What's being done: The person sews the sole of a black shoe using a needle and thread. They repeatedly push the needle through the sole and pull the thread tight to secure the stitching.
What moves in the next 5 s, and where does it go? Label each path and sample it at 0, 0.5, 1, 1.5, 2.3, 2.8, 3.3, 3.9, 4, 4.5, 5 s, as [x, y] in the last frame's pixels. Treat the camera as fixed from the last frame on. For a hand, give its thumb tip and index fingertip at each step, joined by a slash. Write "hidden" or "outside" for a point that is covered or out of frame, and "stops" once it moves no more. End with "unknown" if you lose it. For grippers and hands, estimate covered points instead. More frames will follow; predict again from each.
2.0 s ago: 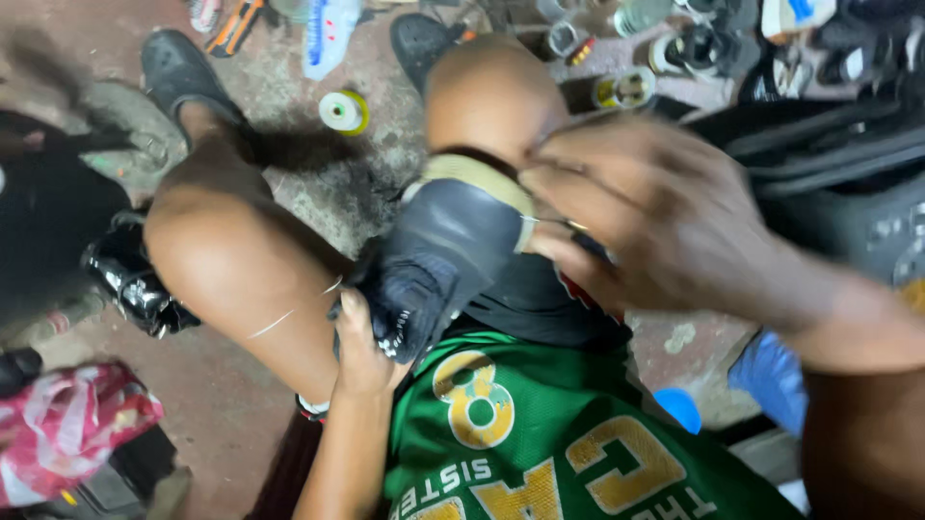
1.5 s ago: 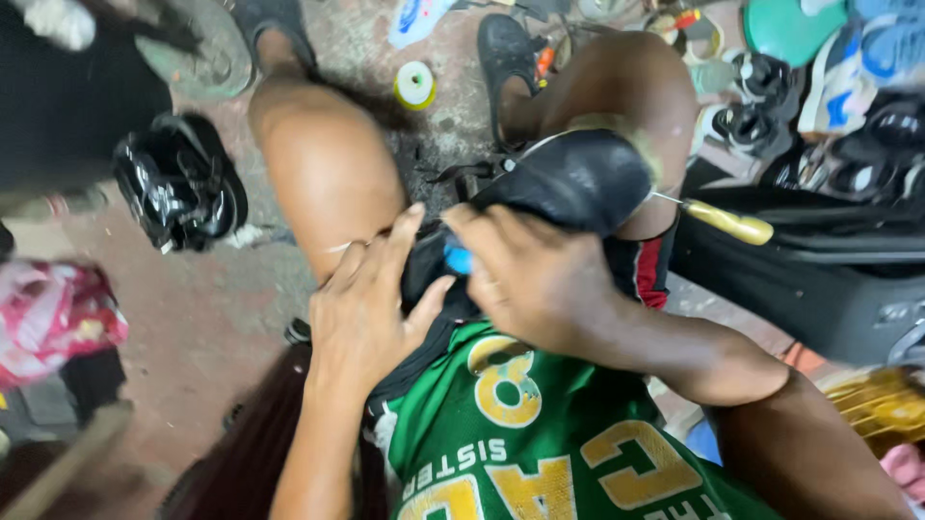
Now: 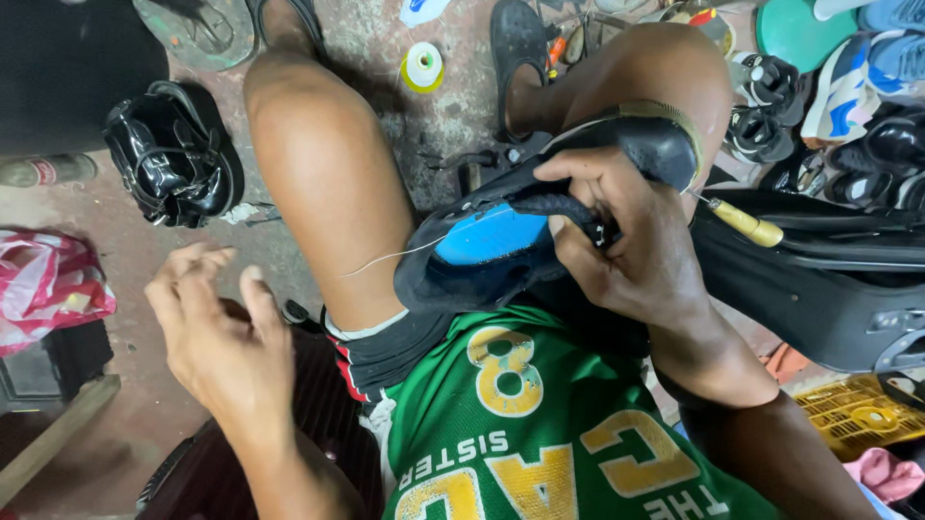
black shoe with tan sole: [549, 205] [552, 205] [592, 187] [553, 198] [556, 201] [535, 208] [455, 217] [458, 210] [457, 207] [447, 226] [451, 218]
wooden-handled sewing awl: [741, 221] [747, 224] [756, 224] [728, 230] [730, 236] [715, 231] [696, 233] [677, 235] [675, 235] [686, 238] [667, 239]
white sewing thread: [397, 254] [357, 275] [460, 288] [651, 193] [663, 193] [641, 191] [628, 209] [613, 229] [615, 231] [628, 244] [622, 237]
left hand: [290, 269]/[296, 270] [464, 275]/[453, 270] [414, 315]/[432, 305] [455, 273]/[458, 272] [441, 304]/[433, 294] [478, 269]/[473, 254] [450, 209]/[437, 199] [442, 218]/[435, 214] [447, 212]/[441, 210] [434, 225]/[433, 223] [438, 227]/[441, 224]
right hand: [559, 220]/[554, 169] [550, 222]/[540, 172] [507, 262]/[488, 201] [490, 285]/[472, 222] [508, 288]/[488, 225] [488, 304]/[461, 252] [644, 308]/[676, 240] [682, 241]/[673, 225] [686, 245]/[675, 225] [694, 258]/[695, 229] [669, 256]/[673, 228]

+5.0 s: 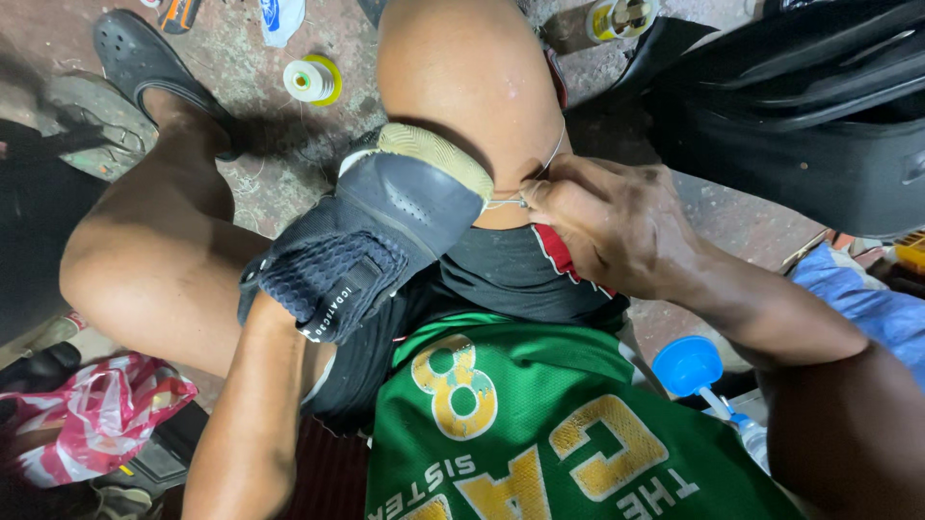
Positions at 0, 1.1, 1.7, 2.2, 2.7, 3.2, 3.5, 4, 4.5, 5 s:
black shoe with tan sole: [373, 231] [322, 229] [295, 250] [289, 247] [352, 197] [360, 203] [367, 213] [362, 220] stops
wooden-handled sewing awl: [532, 199] [518, 209] [461, 243] [461, 241] [513, 209] [538, 201] [521, 202] [511, 188] [511, 178] [508, 179]
white sewing thread: [506, 204] [228, 373] [255, 341] [258, 357] [491, 174] [521, 154] [490, 169] [486, 189] [485, 188] [482, 199]
left hand: [360, 248]/[368, 240] [174, 399]/[177, 391] [290, 334]/[281, 331] [269, 340]/[288, 335] [314, 284]/[338, 277] [358, 250]/[367, 239] [351, 228]/[361, 219] [345, 207]/[356, 197] [337, 210]/[348, 197] [337, 210]/[348, 196]
right hand: [548, 214]/[529, 188] [303, 383]/[255, 289] [314, 266]/[242, 215] [284, 298]/[203, 250] [298, 304]/[222, 252] [295, 365]/[200, 306] [489, 227]/[491, 160] [538, 198]/[510, 171] [534, 199]/[523, 187] [531, 197]/[524, 189]

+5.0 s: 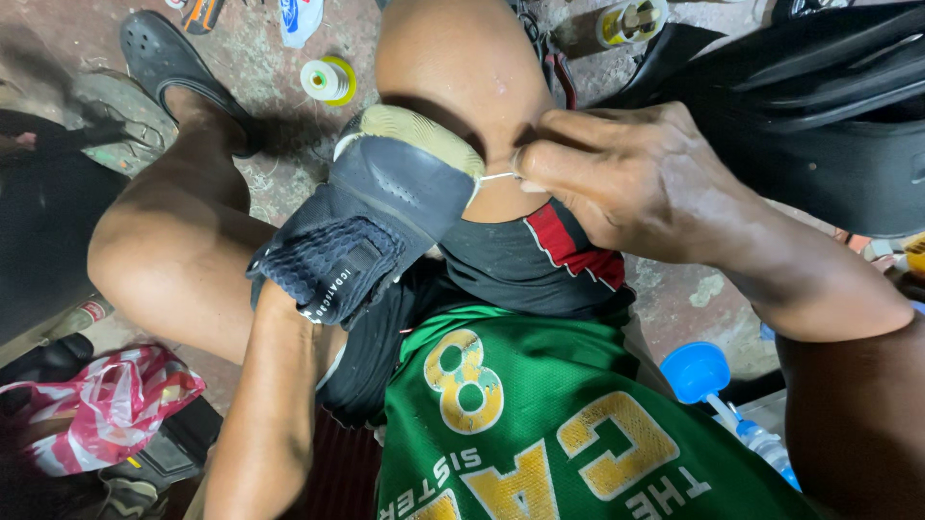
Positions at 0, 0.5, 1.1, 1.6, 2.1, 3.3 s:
black shoe with tan sole: [373, 214] [378, 207] [375, 211] [371, 217] [348, 218] [341, 229]
white sewing thread: [497, 176] [498, 166] [498, 153] [505, 148] [507, 151] [527, 145]
left hand: [352, 201]/[363, 189] [365, 216]/[375, 202] [367, 213]/[379, 197] [293, 312]/[298, 287] [489, 186]/[482, 172] [536, 236]/[457, 83]
right hand: [542, 183]/[535, 173] [529, 189]/[508, 151] [482, 173]/[540, 130] [541, 156]/[614, 122] [516, 191]/[581, 162] [824, 2]/outside

